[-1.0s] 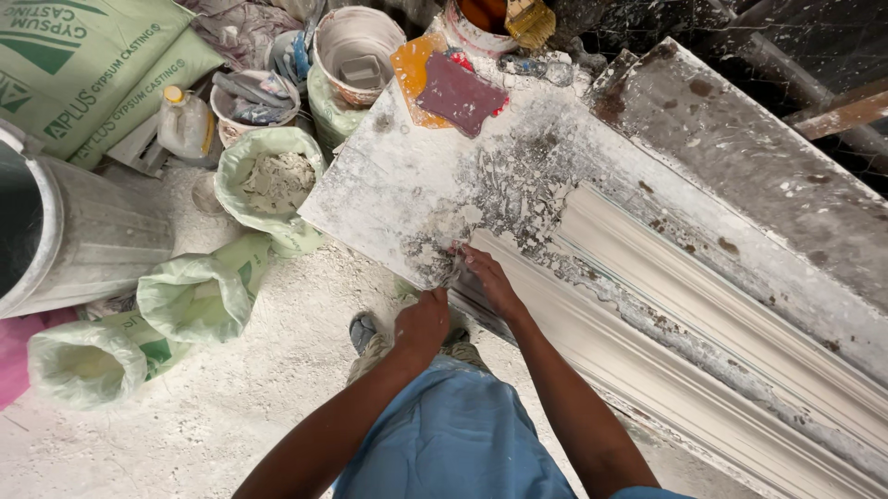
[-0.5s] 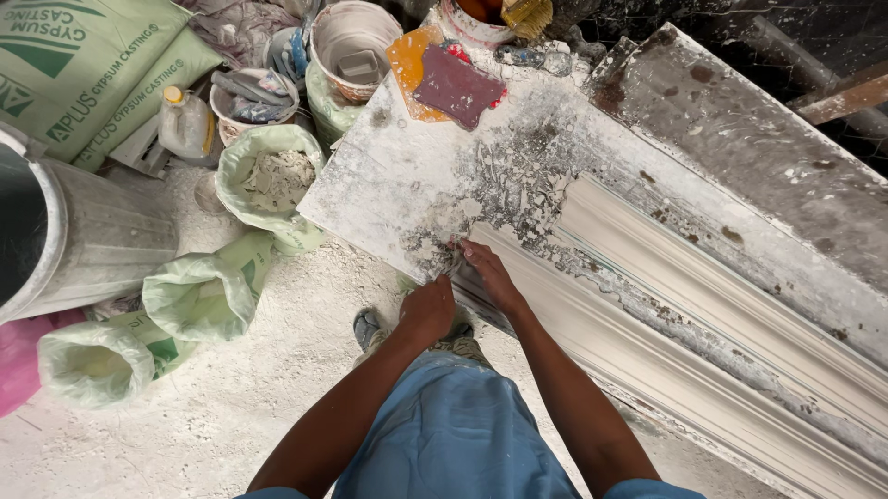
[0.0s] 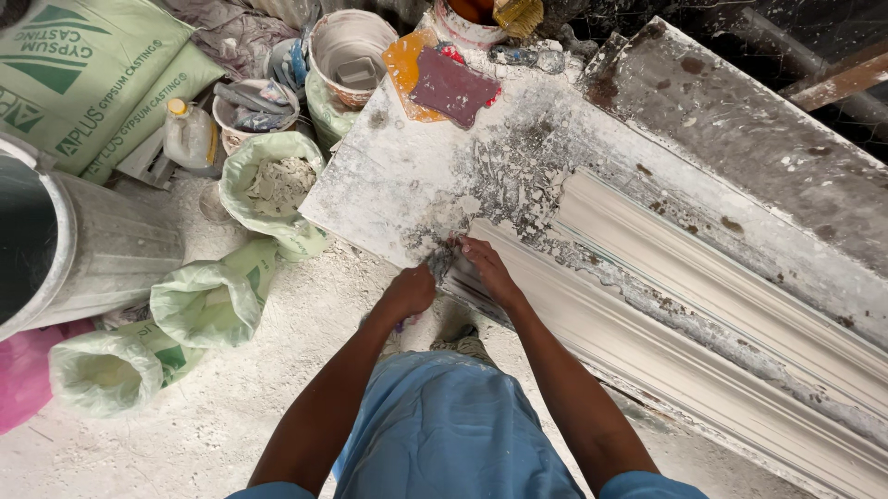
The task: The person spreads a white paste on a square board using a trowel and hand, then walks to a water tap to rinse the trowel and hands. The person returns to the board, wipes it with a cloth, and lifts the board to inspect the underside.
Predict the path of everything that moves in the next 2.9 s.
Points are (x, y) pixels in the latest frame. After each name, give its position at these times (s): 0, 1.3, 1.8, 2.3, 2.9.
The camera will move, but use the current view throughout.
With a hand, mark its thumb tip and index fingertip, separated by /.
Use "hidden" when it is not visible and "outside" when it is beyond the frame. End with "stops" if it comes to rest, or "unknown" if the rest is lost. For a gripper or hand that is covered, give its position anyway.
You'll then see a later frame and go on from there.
small metal scraper: (440, 263) (466, 261) (456, 267) (465, 270) (473, 271)
left hand: (433, 285)/(428, 281) (453, 277)/(451, 273) (434, 286)/(436, 273) (448, 279)/(446, 270) (462, 283)/(454, 272)
right hand: (461, 240)/(451, 229) (487, 260)/(483, 249) (482, 262)/(486, 264) stops

